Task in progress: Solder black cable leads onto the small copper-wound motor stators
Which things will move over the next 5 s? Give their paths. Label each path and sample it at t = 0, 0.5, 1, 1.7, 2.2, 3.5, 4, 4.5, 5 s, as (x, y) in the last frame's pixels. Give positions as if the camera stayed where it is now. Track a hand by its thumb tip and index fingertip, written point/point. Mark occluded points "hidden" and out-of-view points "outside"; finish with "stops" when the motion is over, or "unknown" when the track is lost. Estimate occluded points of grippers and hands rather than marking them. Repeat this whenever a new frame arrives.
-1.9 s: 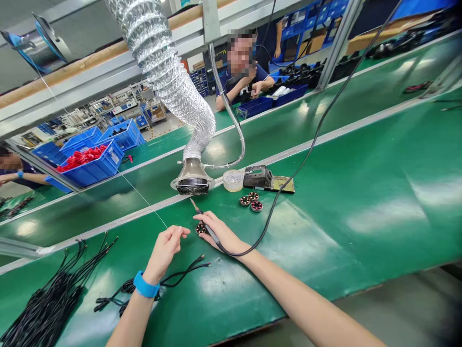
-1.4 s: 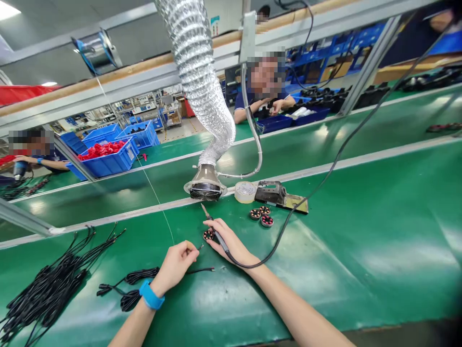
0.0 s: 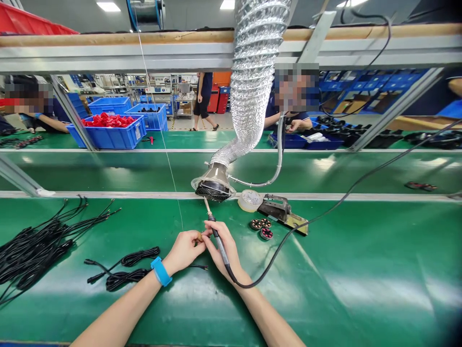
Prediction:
gray soldering iron: (219, 241) (221, 240) (218, 241) (240, 239) (236, 240) (219, 233) (214, 238) (223, 234) (216, 236)
left hand: (207, 242)/(201, 250) (206, 237)/(204, 242) (207, 236)/(203, 244) (200, 231)/(201, 235) stops
right hand: (207, 236)/(205, 224) (209, 235)/(206, 223) (209, 236)/(203, 226) (229, 229)/(220, 233) (222, 231)/(214, 236) (210, 229)/(205, 219) (207, 233)/(199, 220) (214, 233)/(208, 219) (207, 234)/(202, 220)

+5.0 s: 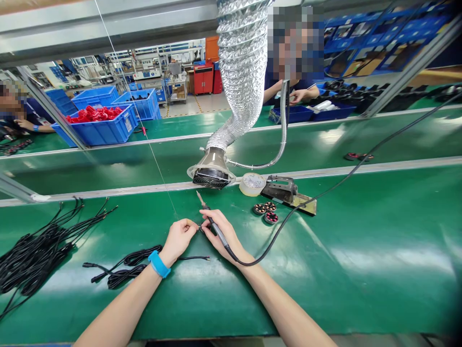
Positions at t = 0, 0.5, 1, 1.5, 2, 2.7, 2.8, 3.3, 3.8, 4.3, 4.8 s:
gray soldering iron: (216, 227) (216, 228) (242, 229) (241, 229) (244, 228) (241, 227) (243, 227) (244, 229) (222, 228) (211, 232) (214, 231)
right hand: (207, 226)/(199, 213) (208, 225)/(199, 211) (228, 217)/(221, 226) (222, 219)/(215, 228) (228, 217)/(220, 225) (225, 217)/(217, 227) (227, 216)/(218, 226) (226, 217)/(218, 224) (210, 222)/(204, 213) (205, 226)/(195, 216) (206, 228)/(197, 216)

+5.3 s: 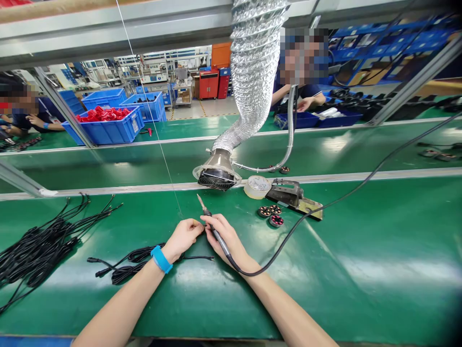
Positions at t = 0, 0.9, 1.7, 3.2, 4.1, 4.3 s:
gray soldering iron: (217, 233) (224, 228) (244, 243) (245, 237) (241, 234) (245, 237)
right hand: (210, 230)/(200, 218) (214, 227)/(210, 213) (229, 228)/(218, 237) (232, 223)/(221, 233) (227, 220)/(218, 225) (232, 223)/(222, 231)

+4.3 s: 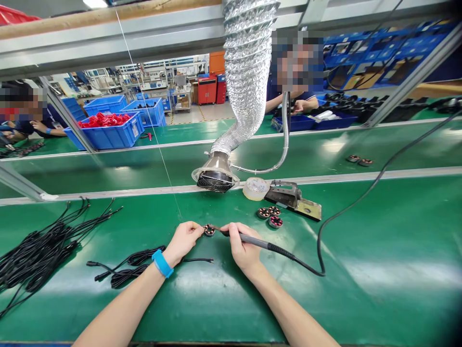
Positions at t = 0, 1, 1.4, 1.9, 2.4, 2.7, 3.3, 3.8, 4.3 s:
gray soldering iron: (244, 238) (245, 238) (241, 237) (231, 233) (221, 232) stops
thin silver solder wire: (174, 196) (175, 196) (174, 196) (174, 195) (173, 195) (170, 192) (172, 192) (174, 193) (144, 190)
left hand: (207, 227)/(203, 234) (207, 227)/(203, 233) (207, 227)/(203, 234) (207, 226)/(203, 233) (206, 226)/(200, 232) (205, 229)/(200, 232) (207, 228)/(203, 231) (207, 229)/(205, 235) (179, 209)/(183, 214)
right hand: (230, 224)/(221, 232) (233, 224)/(222, 232) (228, 224)/(219, 229) (217, 225)/(212, 221) (212, 233)/(205, 216) (214, 231)/(207, 215) (213, 233)/(206, 215) (211, 229)/(202, 217) (214, 229)/(206, 216)

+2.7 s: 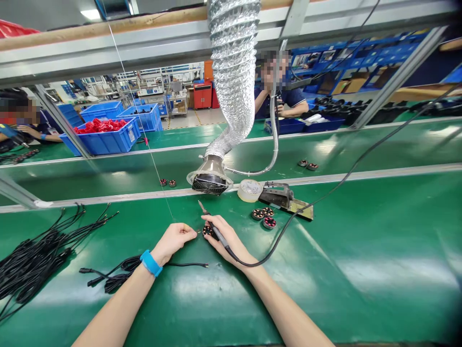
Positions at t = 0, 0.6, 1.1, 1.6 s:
thin silver solder wire: (165, 197) (167, 197) (170, 198) (140, 195)
bundled black cable: (132, 263) (136, 262) (135, 263) (143, 262)
left hand: (201, 232)/(195, 236) (203, 231)/(199, 235) (203, 232)/(200, 239) (174, 213)/(178, 217)

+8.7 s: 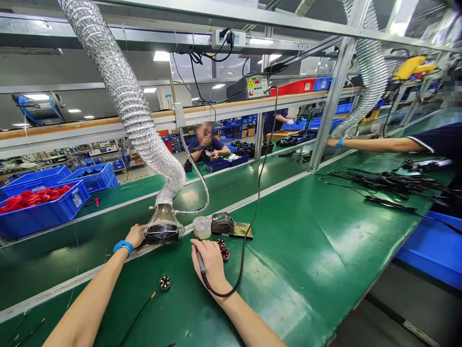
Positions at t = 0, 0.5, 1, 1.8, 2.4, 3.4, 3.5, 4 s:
gray soldering iron: (200, 260) (204, 260) (212, 264) (216, 290) (209, 304) (185, 299) stops
thin silver solder wire: hidden hidden (65, 315) (65, 315) (117, 278) (121, 276) stops
copper-wound motor stator: hidden hidden (200, 289) (198, 301) (191, 304) (170, 303) stops
copper-wound motor stator: hidden (125, 256) (146, 265) (191, 286) stops
left hand: (146, 234)/(147, 232) (131, 257)/(135, 254) (216, 315)/(210, 288) (85, 325)/(90, 330) (166, 322)/(168, 321) (165, 299)/(165, 309) (165, 298)/(164, 308) (168, 295)/(167, 306)
right hand: (196, 246)/(191, 241) (199, 245)/(194, 241) (203, 253)/(201, 246) (205, 275)/(199, 265) (201, 307)/(190, 288) (177, 306)/(165, 288) stops

